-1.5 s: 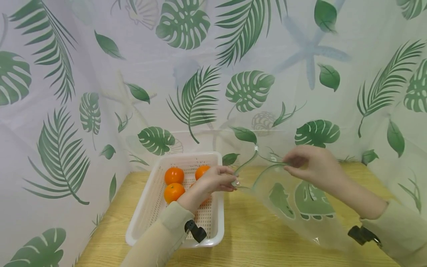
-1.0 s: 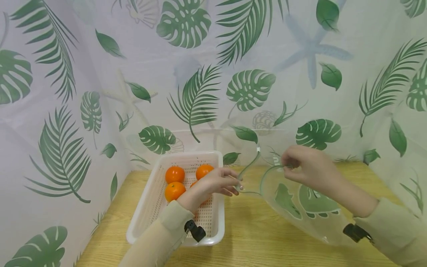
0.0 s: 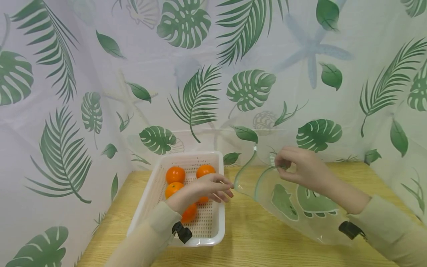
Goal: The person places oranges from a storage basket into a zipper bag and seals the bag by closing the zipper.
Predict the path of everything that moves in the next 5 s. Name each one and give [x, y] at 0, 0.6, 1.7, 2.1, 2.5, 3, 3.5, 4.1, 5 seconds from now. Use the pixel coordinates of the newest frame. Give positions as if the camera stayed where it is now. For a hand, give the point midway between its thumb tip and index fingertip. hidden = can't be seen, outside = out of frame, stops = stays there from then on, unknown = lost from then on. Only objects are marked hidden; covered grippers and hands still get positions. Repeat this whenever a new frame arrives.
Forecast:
left hand: [237, 183] [224, 183] [205, 186] [200, 192] [196, 195] [197, 200] [199, 205] [199, 208] [195, 208]

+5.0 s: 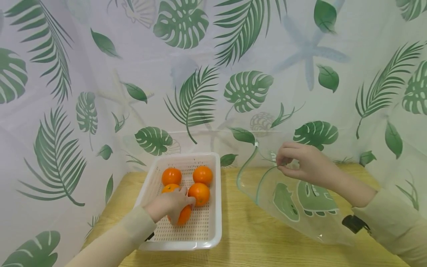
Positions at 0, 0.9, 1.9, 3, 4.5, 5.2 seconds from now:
orange: [180, 213] [189, 199] [207, 179] [239, 170] [261, 196] [313, 209]
left hand: [192, 210] [198, 199] [216, 178] [242, 170] [253, 179] [247, 179]

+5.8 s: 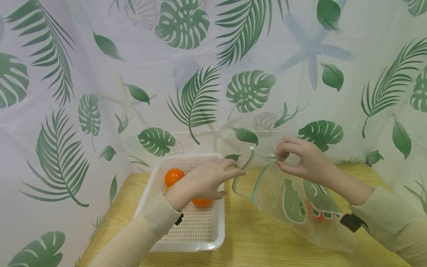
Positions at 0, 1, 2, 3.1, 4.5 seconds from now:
left hand: [240, 179] [227, 174] [214, 181] [215, 188] [215, 193]

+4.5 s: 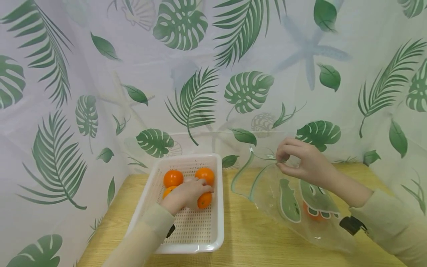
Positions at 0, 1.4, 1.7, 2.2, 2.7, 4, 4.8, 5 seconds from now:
orange: [202, 198] [202, 199] [202, 196] [202, 190] [205, 184] [216, 178] [230, 176] [234, 176]
left hand: [214, 194] [213, 195] [212, 193] [212, 188] [215, 183] [225, 176] [237, 175] [240, 175]

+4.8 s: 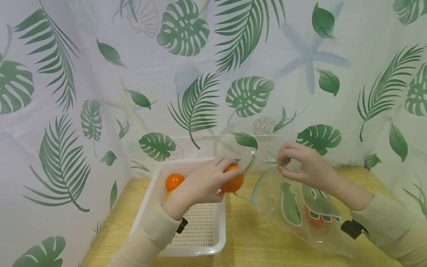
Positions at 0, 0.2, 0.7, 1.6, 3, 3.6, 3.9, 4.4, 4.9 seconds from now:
orange: [316, 214] [316, 214] [317, 214] [318, 214] [325, 216] stops
orange: [232, 179] [235, 179] [241, 181] [251, 186] [304, 220] stops
left hand: [238, 177] [241, 178] [247, 180] [256, 183] [254, 185] [248, 184] [243, 184] [236, 181] [229, 178]

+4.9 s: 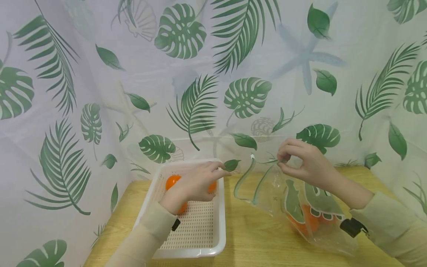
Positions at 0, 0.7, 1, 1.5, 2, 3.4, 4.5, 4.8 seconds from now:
left hand: [228, 178] [219, 179] [217, 179] [216, 179] [217, 180] [217, 184] stops

